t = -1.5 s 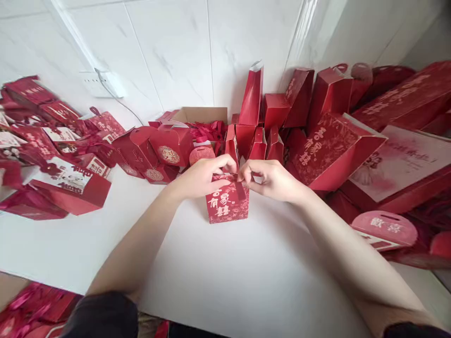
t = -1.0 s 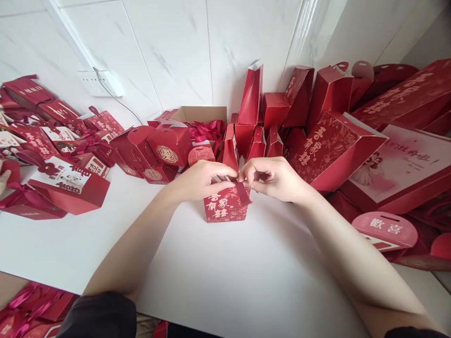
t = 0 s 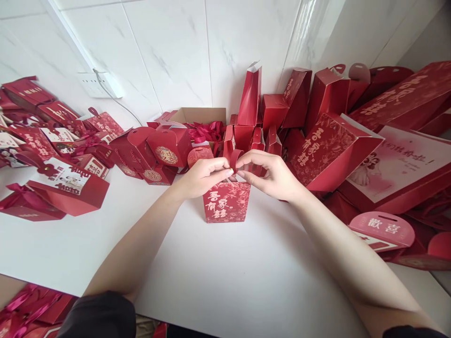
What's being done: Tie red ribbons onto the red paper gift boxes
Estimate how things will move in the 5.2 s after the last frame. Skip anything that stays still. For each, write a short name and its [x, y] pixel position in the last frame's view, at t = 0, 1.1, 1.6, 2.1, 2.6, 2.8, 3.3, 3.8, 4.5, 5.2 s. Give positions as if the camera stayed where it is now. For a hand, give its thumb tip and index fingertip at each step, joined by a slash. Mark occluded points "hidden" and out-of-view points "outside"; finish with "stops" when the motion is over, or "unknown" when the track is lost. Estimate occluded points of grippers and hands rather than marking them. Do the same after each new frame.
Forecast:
short red ribbon: [235, 161] [240, 157] [239, 158] [240, 156] [239, 156] [238, 156] [239, 157] [239, 161] [239, 162] [248, 159]
left hand: [234, 172]/[232, 178] [230, 172]/[221, 181] [229, 173]/[221, 182] [233, 171]/[225, 181] [232, 173]/[224, 182] [232, 173]/[226, 181] [231, 174]/[226, 182] [233, 177]/[225, 186] [232, 167]/[236, 173] [229, 171]/[235, 177]

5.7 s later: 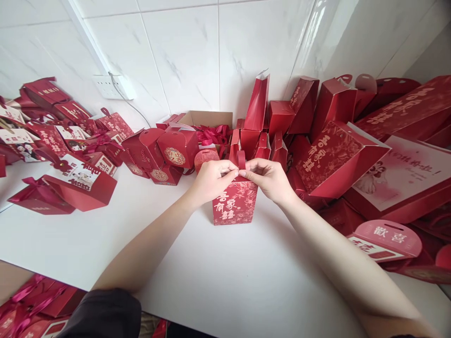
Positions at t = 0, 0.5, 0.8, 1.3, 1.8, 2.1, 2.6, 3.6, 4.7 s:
small red floral gift box with gold characters: [235, 202] [232, 199] [234, 191] [234, 193] [233, 195] [233, 194] [233, 194] [232, 193] [234, 202]
short red ribbon: [242, 161] [260, 153] [250, 158] [248, 163] [241, 172] [240, 173] [239, 172] [246, 175] [234, 178]
left hand: [240, 172]/[240, 178] [234, 183]/[235, 174] [233, 175]/[241, 166] [232, 179]/[225, 186] [231, 179]/[220, 184] [232, 179]/[219, 183] [231, 179]/[218, 183] [237, 175]/[229, 178] [232, 190]/[232, 185]
right hand: [240, 175]/[244, 172] [251, 163]/[258, 167] [247, 172]/[248, 172] [243, 175]/[241, 174] [238, 183]/[237, 182] [239, 182]/[237, 181] [238, 180]/[237, 181] [239, 175]/[244, 176] [239, 176]/[237, 180]

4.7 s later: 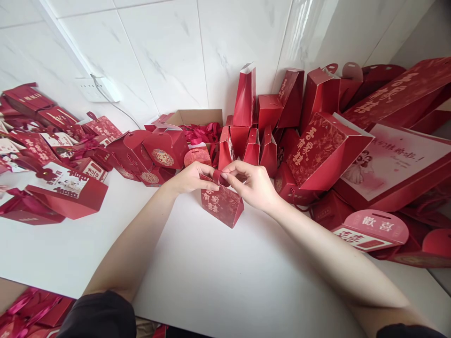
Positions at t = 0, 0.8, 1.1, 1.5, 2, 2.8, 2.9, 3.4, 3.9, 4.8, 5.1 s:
small red floral gift box with gold characters: [222, 202] [222, 201] [222, 202] [222, 202] [222, 203] [222, 210] [222, 210] [222, 210] [223, 210] [222, 209] [223, 215]
short red ribbon: [221, 177] [221, 175] [220, 176] [220, 177] [221, 176] [216, 185] [217, 185] [217, 185] [220, 184] [216, 184] [215, 187]
left hand: [220, 190]/[220, 185] [222, 188]/[222, 183] [221, 191]/[219, 186] [221, 191]/[219, 186] [222, 191]/[218, 186] [216, 202]/[217, 193] [217, 201]/[218, 193] [218, 200]/[217, 193] [218, 200]/[217, 192] [218, 201]/[218, 193] [219, 206]/[220, 200]
right hand: [225, 176]/[224, 180] [226, 178]/[225, 179] [225, 181]/[223, 181] [226, 179]/[223, 182] [225, 180]/[225, 182] [224, 188]/[222, 191] [224, 188]/[223, 190] [227, 189]/[223, 191] [231, 190]/[226, 192] [220, 189]/[225, 191] [215, 195]/[222, 192]

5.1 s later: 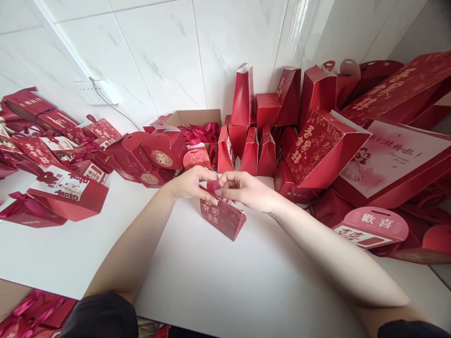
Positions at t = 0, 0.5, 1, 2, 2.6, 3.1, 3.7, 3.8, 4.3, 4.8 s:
small red floral gift box with gold characters: [222, 215] [223, 221] [222, 221] [227, 207] [227, 198] [225, 193] stops
short red ribbon: [214, 187] [214, 191] [214, 194] [222, 178] [226, 165] [221, 165] [225, 166] stops
left hand: [218, 206]/[219, 200] [218, 212]/[214, 203] [218, 211]/[213, 204] [228, 189]/[226, 185] [228, 177]/[223, 178] [223, 171]/[217, 163] [223, 179]/[219, 185] [222, 179]/[215, 186] [225, 176]/[218, 180] [225, 174]/[223, 177]
right hand: [213, 196]/[220, 192] [215, 201]/[221, 195] [221, 197]/[219, 198] [232, 183]/[231, 187] [227, 173]/[233, 175] [230, 167]/[230, 168] [235, 165]/[230, 165] [239, 160]/[234, 161] [231, 173]/[231, 173] [232, 171]/[230, 172]

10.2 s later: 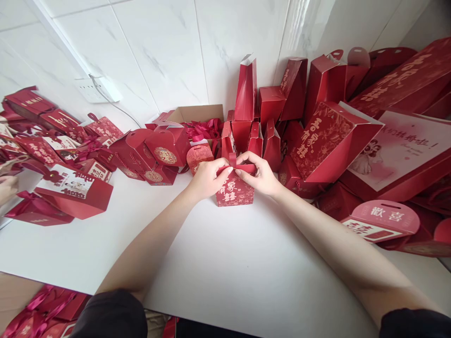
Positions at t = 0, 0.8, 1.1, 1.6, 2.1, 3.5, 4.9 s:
left hand: [232, 168]/[227, 175] [231, 168]/[225, 176] [231, 168]/[226, 176] [241, 171]/[237, 168] [237, 168]/[237, 168] [231, 170]/[224, 178] [231, 169]/[226, 176]

